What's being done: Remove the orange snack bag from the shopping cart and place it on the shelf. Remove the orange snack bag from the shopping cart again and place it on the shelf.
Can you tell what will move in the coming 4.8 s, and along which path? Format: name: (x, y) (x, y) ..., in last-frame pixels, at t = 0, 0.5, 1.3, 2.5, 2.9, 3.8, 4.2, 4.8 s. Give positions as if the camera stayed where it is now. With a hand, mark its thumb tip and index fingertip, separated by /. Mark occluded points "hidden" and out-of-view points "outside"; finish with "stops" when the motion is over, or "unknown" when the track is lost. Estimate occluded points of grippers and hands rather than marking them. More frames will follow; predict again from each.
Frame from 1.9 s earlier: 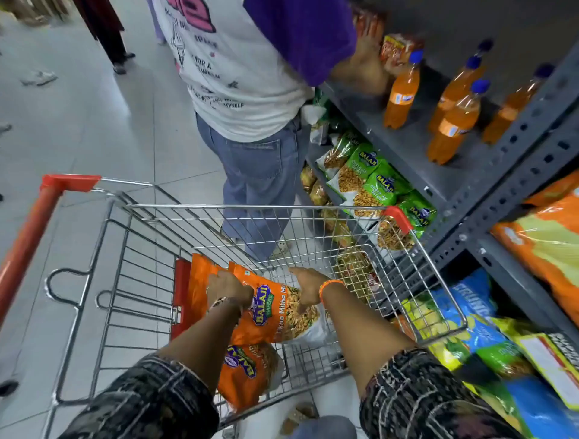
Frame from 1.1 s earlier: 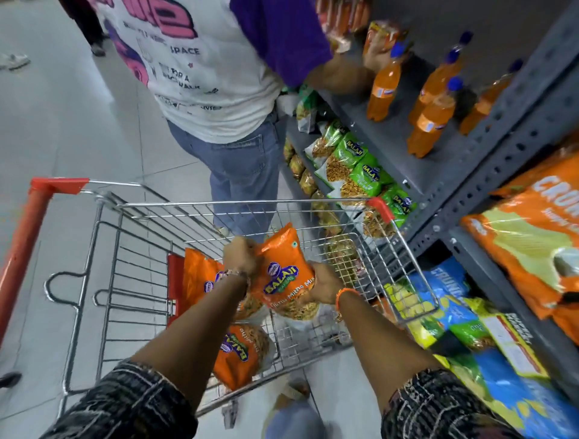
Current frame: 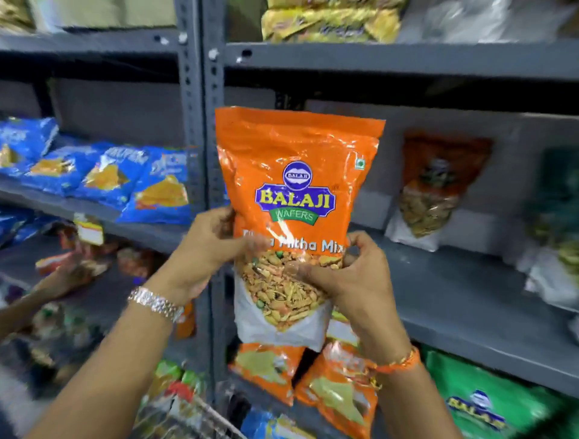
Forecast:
orange Balaji Tikha Mitha Mix bag: (291, 226) (405, 202) (418, 206) hidden hidden hidden hidden (451, 194)
orange Balaji Tikha Mitha Mix bag: outside outside outside outside outside outside outside (242, 252)
left hand: (273, 253)/(273, 221) (399, 235)/(387, 199) (414, 234)/(400, 204) outside outside outside outside (184, 189)/(190, 209)
right hand: (292, 269)/(330, 245) (408, 226)/(437, 212) (422, 228)/(450, 221) outside outside outside outside (276, 275)/(301, 268)

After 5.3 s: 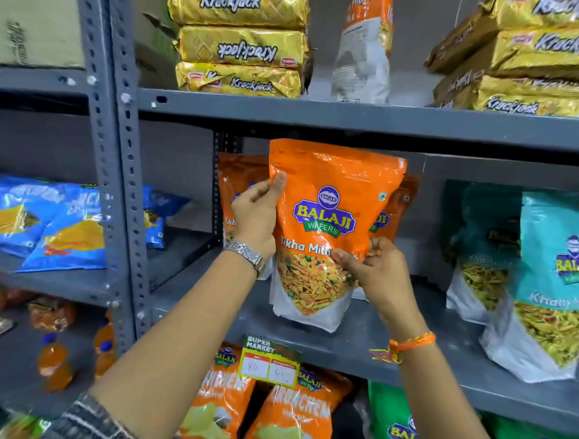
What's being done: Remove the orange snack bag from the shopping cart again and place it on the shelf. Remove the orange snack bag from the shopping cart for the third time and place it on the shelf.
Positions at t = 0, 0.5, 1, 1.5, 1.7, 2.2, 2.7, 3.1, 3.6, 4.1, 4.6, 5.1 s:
orange Balaji Tikha Mitha Mix bag: outside outside outside outside outside outside outside outside outside (75, 426) (321, 288) (427, 269)
left hand: (287, 176)/(285, 183) (288, 194)/(285, 198) (215, 251)/(208, 237) outside outside outside outside outside outside (21, 354)/outside (290, 300)/(285, 256) (394, 308)/(381, 265)
right hand: (330, 251)/(354, 250) (328, 256)/(353, 255) (305, 272)/(344, 245) outside outside outside outside outside outside outside/(140, 404) (322, 373)/(363, 322) (424, 312)/(459, 290)

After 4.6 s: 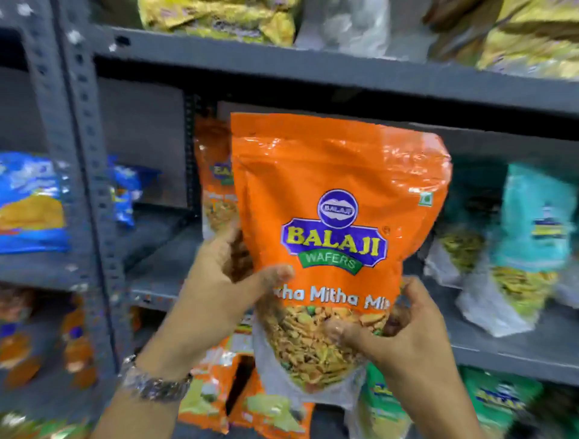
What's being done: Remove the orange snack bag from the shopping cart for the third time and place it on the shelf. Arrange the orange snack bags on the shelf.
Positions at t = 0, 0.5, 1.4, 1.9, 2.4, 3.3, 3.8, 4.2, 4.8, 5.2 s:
orange Balaji Tikha Mitha Mix bag: (310, 217) (310, 217) (310, 217) (310, 217) (310, 217) (313, 213) (270, 211) (220, 205) stops
orange Balaji Tikha Mitha Mix bag: (327, 258) (421, 237) stops
orange Balaji Tikha Mitha Mix bag: (217, 177) (217, 177) (217, 177) (233, 187) (236, 189) (277, 172) stops
left hand: (295, 272)/(284, 226) (386, 276)/(373, 235) (220, 237)/(201, 220) (229, 217)/(220, 207) (231, 218)/(221, 209) (288, 266)/(272, 227) (249, 265)/(240, 233) (202, 258)/(193, 228) stops
right hand: (328, 344)/(364, 291) (417, 279)/(447, 257) (259, 273)/(258, 230) (211, 236)/(263, 212) (223, 232)/(260, 217) (290, 271)/(330, 244) (267, 270)/(295, 248) (230, 267)/(251, 249) (246, 206)/(257, 199) (254, 183)/(265, 186)

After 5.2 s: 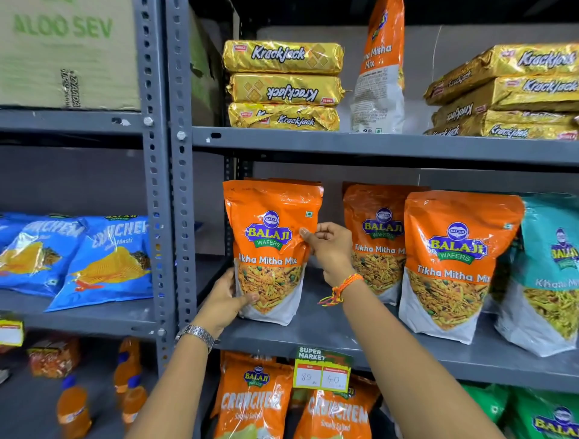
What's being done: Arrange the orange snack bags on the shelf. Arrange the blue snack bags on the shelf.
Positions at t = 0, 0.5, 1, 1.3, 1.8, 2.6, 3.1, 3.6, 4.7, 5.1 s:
orange Balaji Tikha Mitha Mix bag: (270, 251) (266, 251) (258, 256) stops
orange Balaji Tikha Mitha Mix bag: (452, 264) (452, 264) (452, 264) (452, 264) (452, 264) (453, 263) (431, 266) (397, 261) (387, 261) (387, 261)
teal Balaji Khatta Mitha Mix bag: (546, 273) (546, 273) (546, 273) (546, 273) (546, 273) (546, 273) (546, 273) (546, 273) (546, 273) (528, 271)
left hand: (257, 298)/(251, 273) (254, 297)/(237, 264) (370, 294)/(338, 265) (380, 290)/(365, 269) (381, 285)/(363, 265) (379, 287)/(365, 267) (363, 273)/(359, 260) (383, 331)/(375, 282) (412, 326)/(387, 301) (564, 346)/(504, 296)
right hand: (300, 230)/(310, 232) (324, 246)/(333, 246) (436, 320)/(462, 312) (446, 334)/(480, 319) (434, 322)/(476, 287) (443, 325)/(449, 292) (427, 329)/(428, 294) (398, 323)/(411, 293) (526, 327)/(555, 319) (556, 320)/(562, 294)

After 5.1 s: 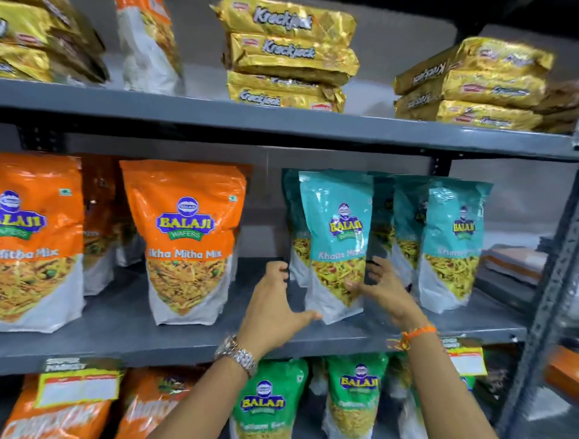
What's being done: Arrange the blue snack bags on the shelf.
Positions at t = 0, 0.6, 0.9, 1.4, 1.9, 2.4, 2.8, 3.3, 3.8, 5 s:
teal Balaji Khatta Mitha Mix bag: (297, 231) (342, 249) (361, 257) (355, 256) (356, 257) hidden hidden hidden hidden hidden
teal Balaji Khatta Mitha Mix bag: (452, 244) (452, 244) (452, 244) (452, 244) (452, 244) (452, 244) (446, 249) (446, 251) (442, 250) (450, 245)
teal Balaji Khatta Mitha Mix bag: (406, 233) (406, 233) (406, 233) (406, 233) (406, 233) (406, 233) (401, 232) (396, 231) (394, 233) (415, 232)
left hand: (325, 313)/(291, 271) (333, 306)/(305, 267) (331, 308)/(306, 266) (334, 313)/(311, 264) (333, 317)/(313, 264) (426, 303)/(398, 260) (406, 272)/(386, 252) (409, 270)/(399, 259) (408, 271)/(400, 263) (390, 291)/(374, 253)
right hand: (347, 287)/(363, 263) (347, 300)/(352, 275) (361, 260)/(359, 254) (336, 266)/(334, 252) (345, 265)/(346, 248) (452, 272)/(476, 261) (463, 287)/(458, 261) (448, 293)/(457, 266) (453, 294)/(457, 268) (456, 295)/(455, 271)

